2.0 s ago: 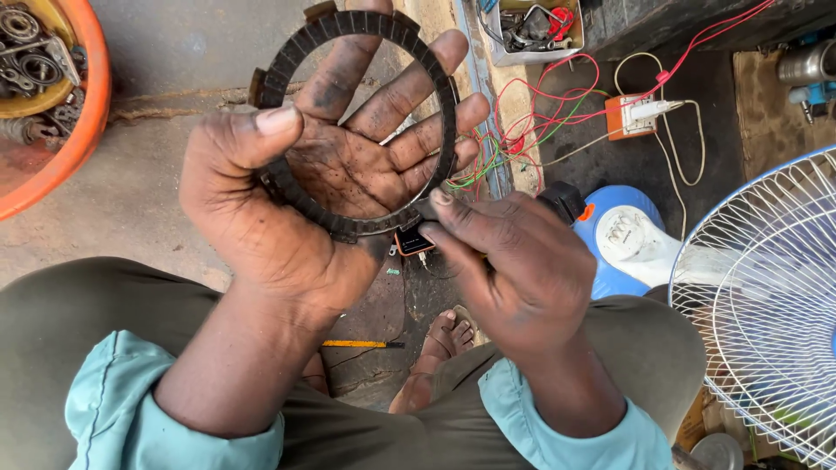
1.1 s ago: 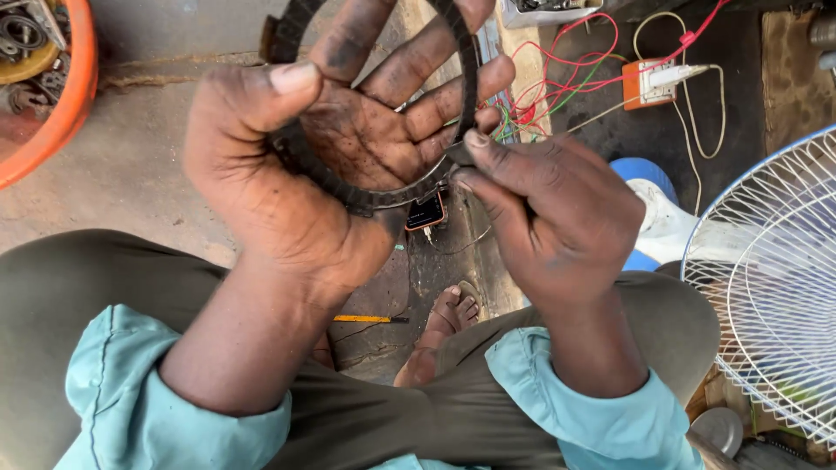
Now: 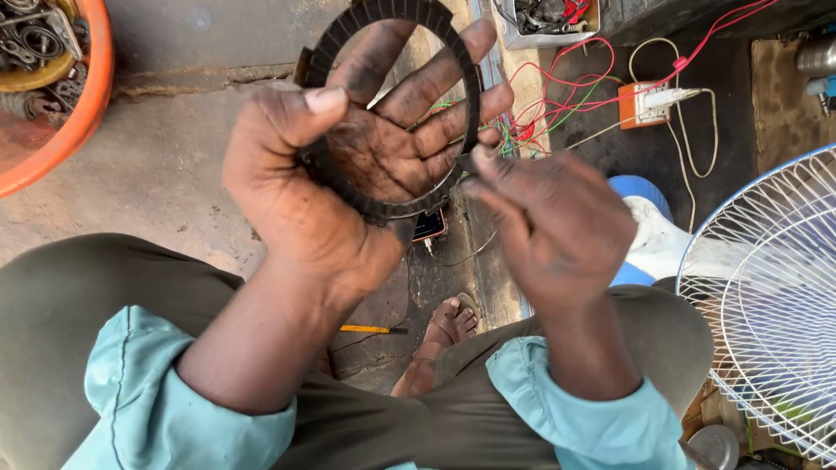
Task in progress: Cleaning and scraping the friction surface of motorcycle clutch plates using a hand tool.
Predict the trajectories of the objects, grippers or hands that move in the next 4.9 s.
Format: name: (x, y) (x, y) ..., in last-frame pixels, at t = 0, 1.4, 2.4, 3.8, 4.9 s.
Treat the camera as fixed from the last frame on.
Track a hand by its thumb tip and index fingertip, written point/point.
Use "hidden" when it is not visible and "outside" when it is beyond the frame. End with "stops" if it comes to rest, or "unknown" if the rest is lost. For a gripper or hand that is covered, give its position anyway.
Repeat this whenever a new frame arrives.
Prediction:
black clutch plate ring: (389, 104) (386, 116) (378, 105) (393, 104) (424, 118)
yellow utility knife: (468, 166) (465, 177) (479, 171) (660, 312) (697, 142)
left hand: (314, 108)/(420, 22) (309, 106)/(419, 13) (291, 100)/(396, 4) (293, 107)/(403, 18) (343, 133)/(447, 35)
right hand: (462, 187)/(483, 155) (465, 188)/(490, 164) (464, 191)/(498, 165) (618, 199)/(638, 126) (533, 177)/(546, 147)

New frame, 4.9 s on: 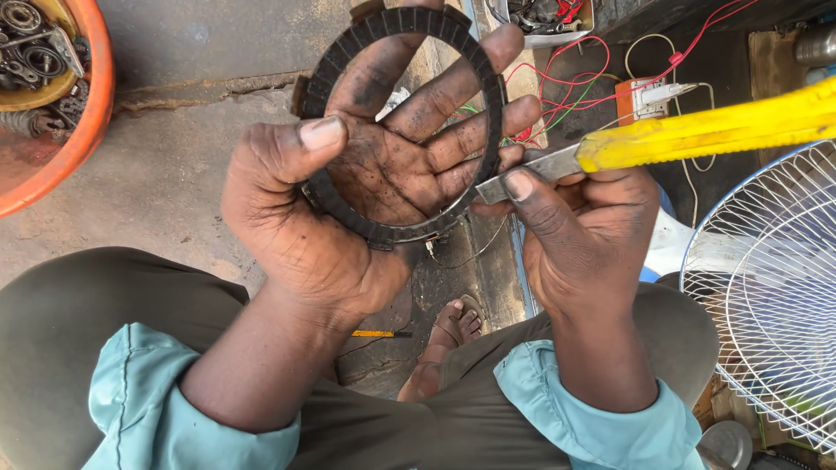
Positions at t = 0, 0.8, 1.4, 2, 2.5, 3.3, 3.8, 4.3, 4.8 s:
black clutch plate ring: (400, 124) (396, 127) (381, 127) (383, 122) (388, 128) (388, 127) (386, 127) (388, 122) (393, 120)
yellow utility knife: (679, 137) (678, 158) (657, 207) (643, 196) (633, 245) (626, 243) (604, 241) (618, 204) (616, 207)
left hand: (317, 142)/(420, 41) (311, 140)/(419, 44) (303, 132)/(395, 50) (310, 115)/(398, 35) (330, 123)/(396, 67) (336, 113)/(396, 79) (341, 119)/(404, 57) (367, 133)/(394, 70) (375, 136)/(391, 50)
right hand: (520, 178)/(531, 147) (503, 190)/(518, 168) (472, 202)/(491, 189) (473, 191)/(497, 184) (466, 196)/(495, 200) (457, 196)/(489, 204) (441, 201)/(480, 203) (460, 183)/(493, 190) (461, 183)/(489, 183)

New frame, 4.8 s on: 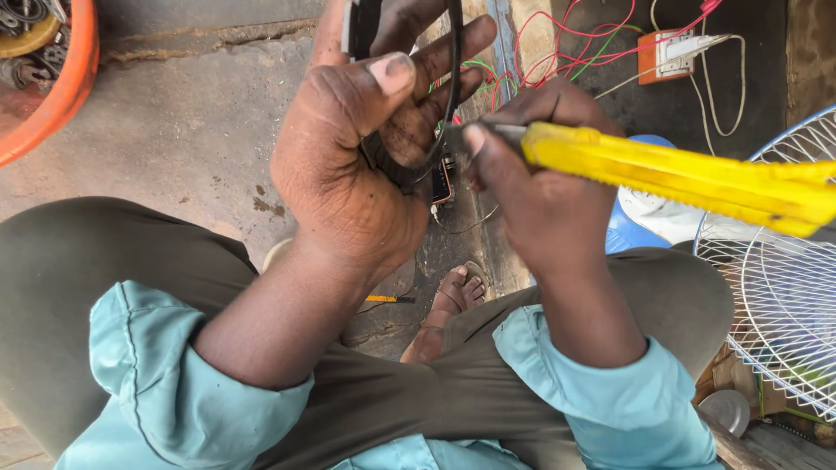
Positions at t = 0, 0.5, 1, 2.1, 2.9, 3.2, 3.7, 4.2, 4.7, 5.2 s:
black clutch plate ring: (404, 63) (406, 67) (416, 68) (405, 59) (387, 48) (407, 52) (398, 47) (401, 48) (408, 58) (414, 63)
yellow utility knife: (647, 170) (648, 193) (655, 195) (666, 191) (675, 170) (692, 139) (690, 143) (696, 151) (699, 166) (694, 172)
left hand: (384, 78)/outside (351, 55)/(416, 38) (359, 40)/(380, 44) (351, 18)/outside (298, 17)/outside (302, 24)/outside (260, 15)/outside (274, 35)/outside (277, 43)/outside (292, 49)/outside
right hand: (475, 143)/(506, 142) (477, 147)/(520, 146) (482, 134)/(520, 139) (485, 147)/(517, 147) (504, 134)/(534, 143) (542, 145)/(562, 140) (539, 161)/(554, 145) (541, 155)/(562, 140) (558, 159)/(571, 154) (551, 162)/(576, 164)

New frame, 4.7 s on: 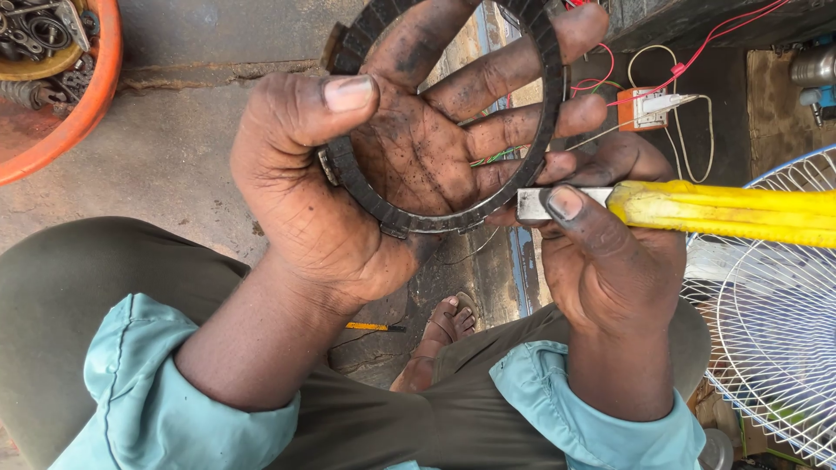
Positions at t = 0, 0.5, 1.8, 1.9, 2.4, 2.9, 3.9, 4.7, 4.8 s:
black clutch plate ring: (443, 104) (448, 108) (436, 106) (432, 108) (432, 112) (421, 109) (465, 127) (471, 113) (445, 110)
yellow utility knife: (692, 209) (689, 214) (657, 203) (649, 203) (643, 196) (634, 184) (632, 174) (638, 173) (609, 188)
left hand: (342, 90)/outside (352, 95)/outside (341, 76)/(481, 32) (341, 79)/(475, 36) (348, 92)/(476, 37) (335, 100)/(463, 37) (450, 204)/(430, 99) (411, 165)/(475, 36) (399, 165)/outside
right hand: (565, 195)/(577, 192) (559, 198)/(581, 201) (552, 180)/(581, 181) (547, 179)/(574, 180) (549, 178)/(557, 164) (552, 170)/(548, 176) (562, 170)/(559, 183) (554, 162)/(544, 155) (529, 174)/(526, 170)

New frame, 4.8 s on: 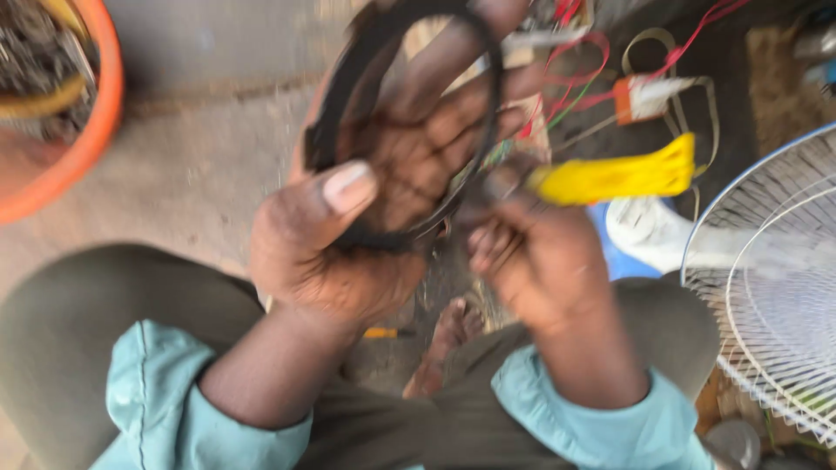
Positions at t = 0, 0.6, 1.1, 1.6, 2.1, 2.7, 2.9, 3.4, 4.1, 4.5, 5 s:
black clutch plate ring: (405, 124) (399, 118) (383, 92) (367, 91) (388, 137) (390, 148) (388, 147) stops
yellow utility knife: (594, 181) (609, 175) (683, 225) (469, 184) (511, 266) (481, 208) (469, 206) (473, 202) (467, 201) (455, 213) (503, 258)
left hand: (352, 188)/outside (336, 187)/outside (300, 111)/(382, 8) (288, 69)/outside (308, 127)/(407, 54) (329, 144)/(413, 59) (316, 143)/(408, 68) (310, 149)/(404, 71) (306, 153)/(395, 69) (309, 148)/(398, 70) (316, 147)/(370, 136)
right hand: (512, 173)/(510, 169) (514, 167)/(515, 170) (517, 179)/(535, 170) (556, 180)/(527, 155) (508, 222)/(508, 196) (484, 221)/(501, 202) (470, 222)/(484, 210) (471, 223)/(485, 208) (468, 217)/(485, 217) (465, 219)/(481, 216) (495, 203)/(509, 191)

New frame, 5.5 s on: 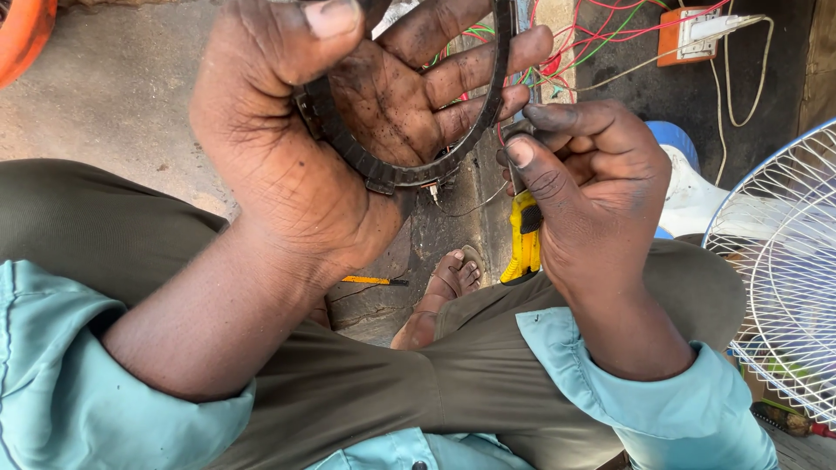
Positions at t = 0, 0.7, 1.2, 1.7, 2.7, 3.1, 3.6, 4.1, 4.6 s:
black clutch plate ring: (402, 59) (404, 62) (407, 72) (444, 112) (430, 88) (432, 85) (432, 97) (389, 78) (338, 84)
yellow utility knife: (524, 215) (515, 212) (496, 214) (475, 205) (458, 219) (460, 218) (453, 218) (537, 168) (531, 144)
left hand: (316, 15)/outside (319, 22)/outside (348, 45)/outside (413, 98)/(463, 5) (418, 85)/(439, 23) (427, 87)/(453, 79) (412, 70)/(439, 33) (368, 30)/(383, 78) (316, 14)/(354, 70)
right hand: (517, 147)/(538, 132) (526, 141)/(548, 120) (529, 143)/(545, 111) (496, 143)/(510, 124) (457, 143)/(466, 138) (458, 139)/(467, 135) (461, 143)/(473, 134) (584, 109)/(618, 95) (594, 113)/(626, 84)

